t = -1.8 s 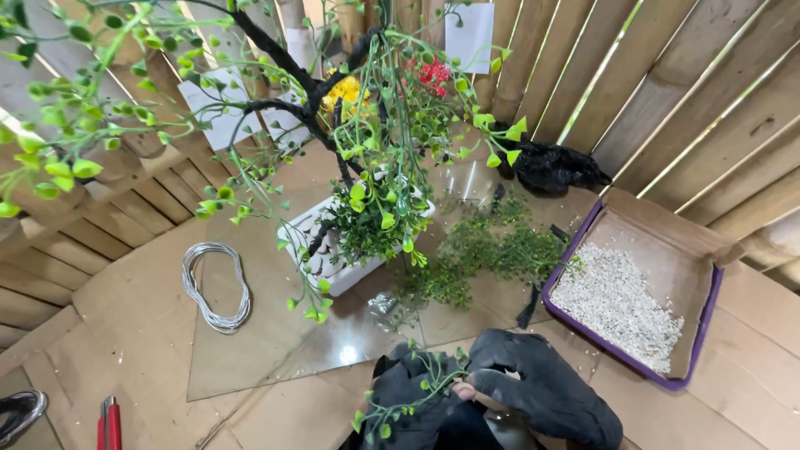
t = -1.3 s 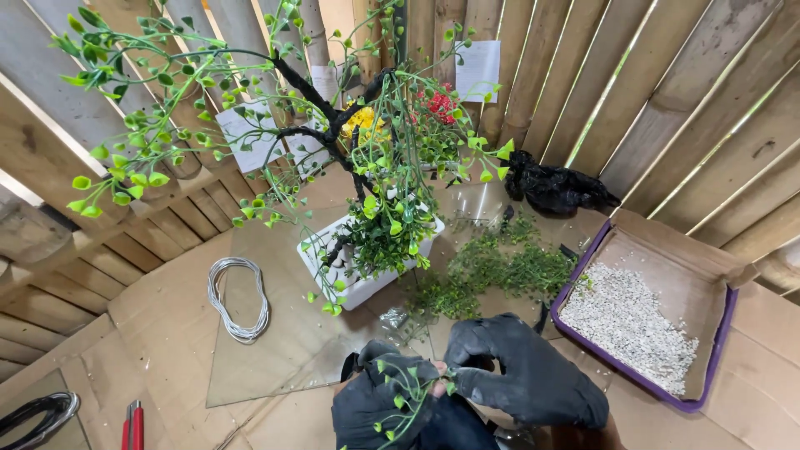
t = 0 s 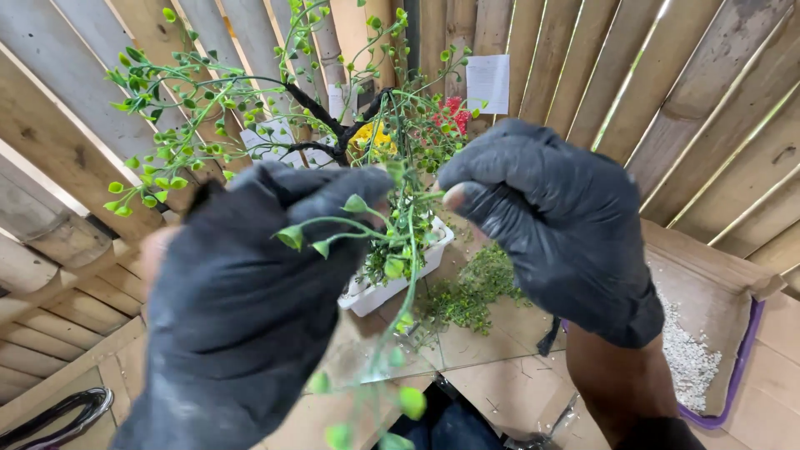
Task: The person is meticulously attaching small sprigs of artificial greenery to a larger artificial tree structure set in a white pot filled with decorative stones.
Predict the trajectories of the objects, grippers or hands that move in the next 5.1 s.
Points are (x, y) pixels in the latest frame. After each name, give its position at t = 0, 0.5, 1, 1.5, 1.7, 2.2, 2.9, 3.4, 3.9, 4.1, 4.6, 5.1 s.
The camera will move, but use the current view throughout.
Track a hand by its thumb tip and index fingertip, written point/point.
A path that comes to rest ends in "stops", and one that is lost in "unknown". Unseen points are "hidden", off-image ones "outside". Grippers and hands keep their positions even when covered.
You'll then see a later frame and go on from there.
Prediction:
trailing sprig of artificial leaves: (398, 269) (370, 203) (348, 220) (358, 228) (352, 230) (350, 229) (350, 228) (354, 228) stops
left hand: (347, 201)/(329, 184) (280, 106)/(309, 110) (348, 145)/(288, 176) (351, 174)/(361, 175) (355, 158)/(375, 173) (346, 153)/(372, 163) (332, 161)/(364, 173) (342, 163)/(363, 171) (353, 154)/(369, 178) (346, 161)/(372, 174) (348, 157)/(363, 180) (344, 163)/(370, 175)
right hand: (451, 191)/(446, 179) (419, 123)/(413, 117) (598, 81)/(576, 91) (429, 144)/(425, 123) (425, 136)/(413, 124) (403, 134)/(405, 140) (414, 133)/(403, 124) (402, 135)/(393, 133) (410, 138)/(397, 131) stops

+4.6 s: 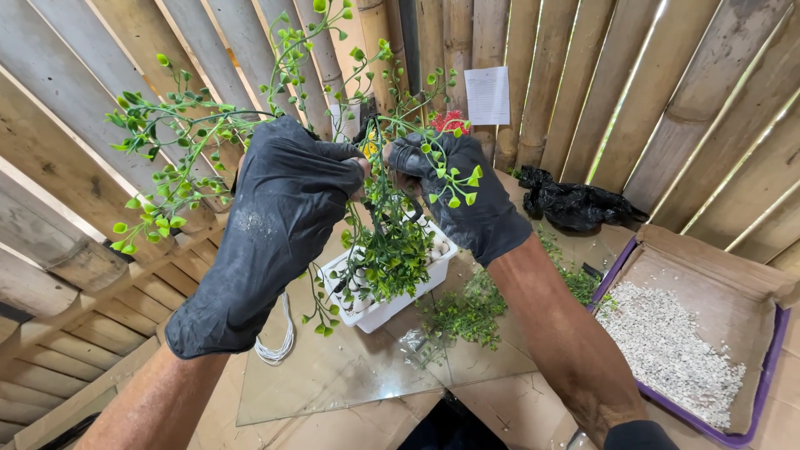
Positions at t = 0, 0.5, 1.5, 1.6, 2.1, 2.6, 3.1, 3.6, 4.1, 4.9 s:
trailing sprig of artificial leaves: (349, 250) (350, 250) (353, 252) (354, 252) (363, 253) (373, 253) (376, 254) (383, 250) (377, 224) hidden
left hand: (335, 182)/(352, 203) (333, 187)/(359, 198) (355, 170)/(339, 189) (356, 171)/(347, 172) (371, 162)/(362, 188) (367, 153)/(353, 191) (370, 148)/(349, 182) (384, 152)/(363, 184) (327, 164)/(328, 150) (280, 376)/(294, 364)
right hand: (404, 159)/(389, 147) (408, 156)/(390, 147) (433, 132)/(398, 141) (421, 135)/(391, 141) (397, 144)/(391, 145) (397, 146)/(395, 137) (401, 152)/(398, 136) (404, 151)/(400, 140) (465, 142)/(449, 135) (499, 297)/(487, 293)

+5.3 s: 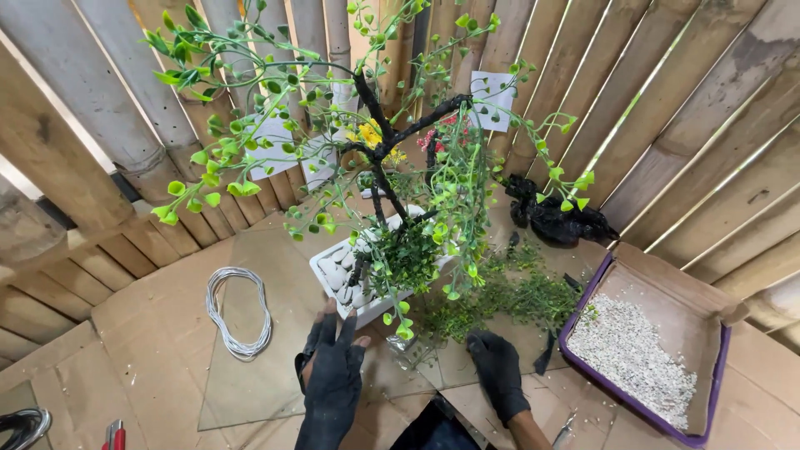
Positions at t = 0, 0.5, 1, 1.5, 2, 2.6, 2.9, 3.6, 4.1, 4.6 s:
left hand: (363, 340)/(351, 314) (367, 349)/(346, 319) (376, 347)/(376, 335) (376, 345)/(378, 332) (373, 346)/(350, 318) (375, 348)/(366, 329) (382, 343)/(355, 319) (369, 349)/(348, 319) (363, 352)/(375, 317) (313, 315)/(312, 296)
right hand: (469, 337)/(468, 340) (469, 336)/(469, 331) (477, 335)/(477, 331) (498, 335)/(500, 318) (496, 340)/(491, 328) (495, 333)/(489, 330) (493, 330)/(484, 334) (495, 332)/(485, 335) (497, 336)/(490, 333) (491, 340)/(488, 333)

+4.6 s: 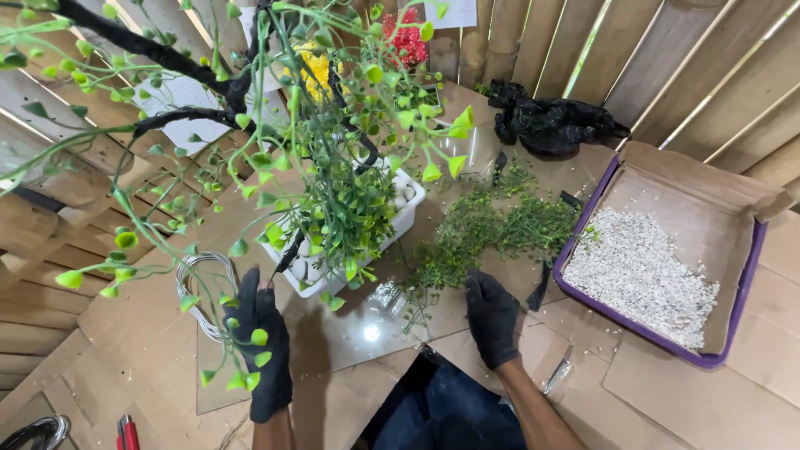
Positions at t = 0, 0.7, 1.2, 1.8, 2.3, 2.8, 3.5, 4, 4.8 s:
left hand: (265, 296)/(258, 277) (269, 236)/(255, 222) (263, 241)/(252, 225) (265, 239)/(250, 228) (262, 243)/(248, 221) (281, 238)/(278, 223) (273, 253)/(270, 243) (286, 254)/(263, 249) (308, 271)/(293, 261)
right hand: (473, 283)/(472, 274) (468, 279)/(467, 271) (467, 272)/(466, 265) (363, 294)/(378, 257) (327, 288)/(367, 252) (314, 270)/(363, 246) (339, 276)/(358, 256) (352, 269)/(370, 250) (359, 284)/(377, 258)

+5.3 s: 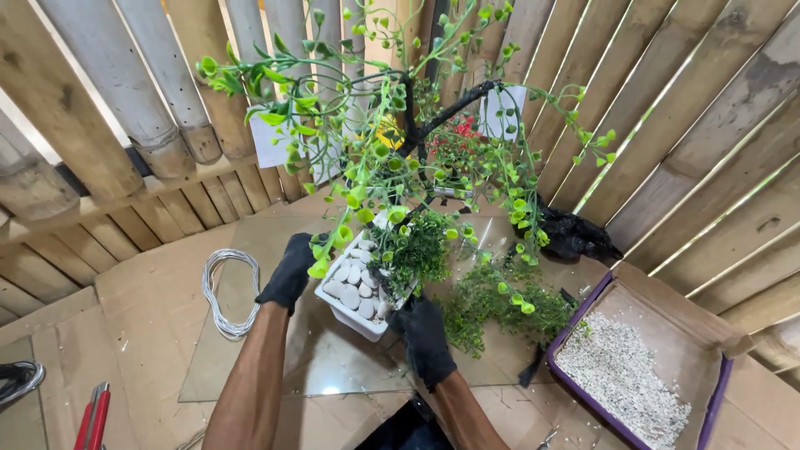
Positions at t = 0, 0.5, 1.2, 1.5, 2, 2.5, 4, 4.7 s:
artificial tree in white pot with stones: (390, 244) (389, 241) (370, 247) (363, 243) (370, 242) (369, 248) (392, 240) (387, 244)
left hand: (331, 256)/(321, 257) (337, 253)/(328, 264) (334, 256)/(326, 265) (330, 251)/(329, 263) (337, 246)/(334, 254) (337, 251)/(333, 251) (351, 254)/(348, 259) (361, 271)/(356, 266)
right hand: (385, 314)/(406, 317) (384, 316)/(405, 318) (398, 312)/(404, 312) (388, 294)/(392, 292) (408, 294)/(410, 284) (399, 309)/(411, 294) (431, 278)/(464, 269) (440, 280)/(463, 268)

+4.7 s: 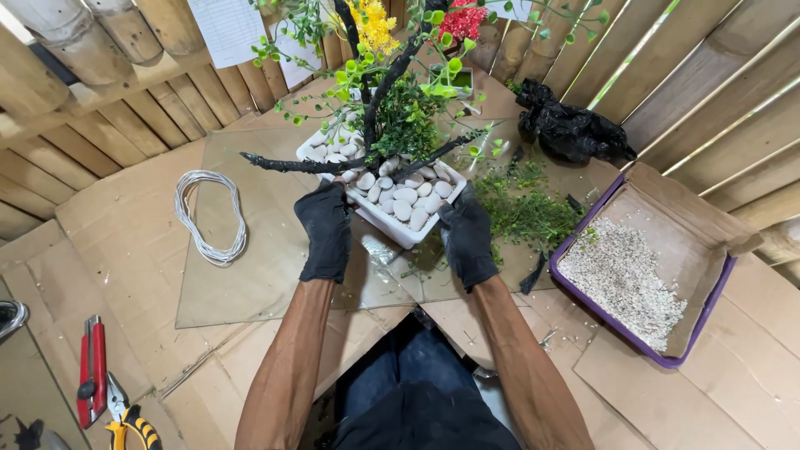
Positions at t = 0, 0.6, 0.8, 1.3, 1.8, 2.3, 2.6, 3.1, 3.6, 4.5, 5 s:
pile of artificial greenery sprigs: (519, 210) (519, 210) (519, 210) (519, 210) (519, 210) (519, 210) (519, 210) (519, 210) (519, 210) (534, 215) (521, 210)
left hand: (352, 188)/(346, 183) (339, 186)/(324, 179) (342, 190)/(327, 180) (339, 177)/(312, 174) (345, 198)/(344, 205) (334, 199)/(329, 203) (336, 191)/(332, 197) (323, 195)/(319, 195) (330, 198)/(330, 198) (351, 210)/(343, 199) (346, 204)/(337, 185)
right hand: (440, 195)/(465, 180) (440, 194)/(462, 174) (438, 195)/(459, 173) (439, 196)/(459, 175) (439, 204)/(455, 175) (442, 210)/(458, 188) (442, 210)/(463, 192) (452, 204)/(464, 196) (525, 202)/(534, 192) (438, 157)/(446, 143) (480, 204)/(482, 190)

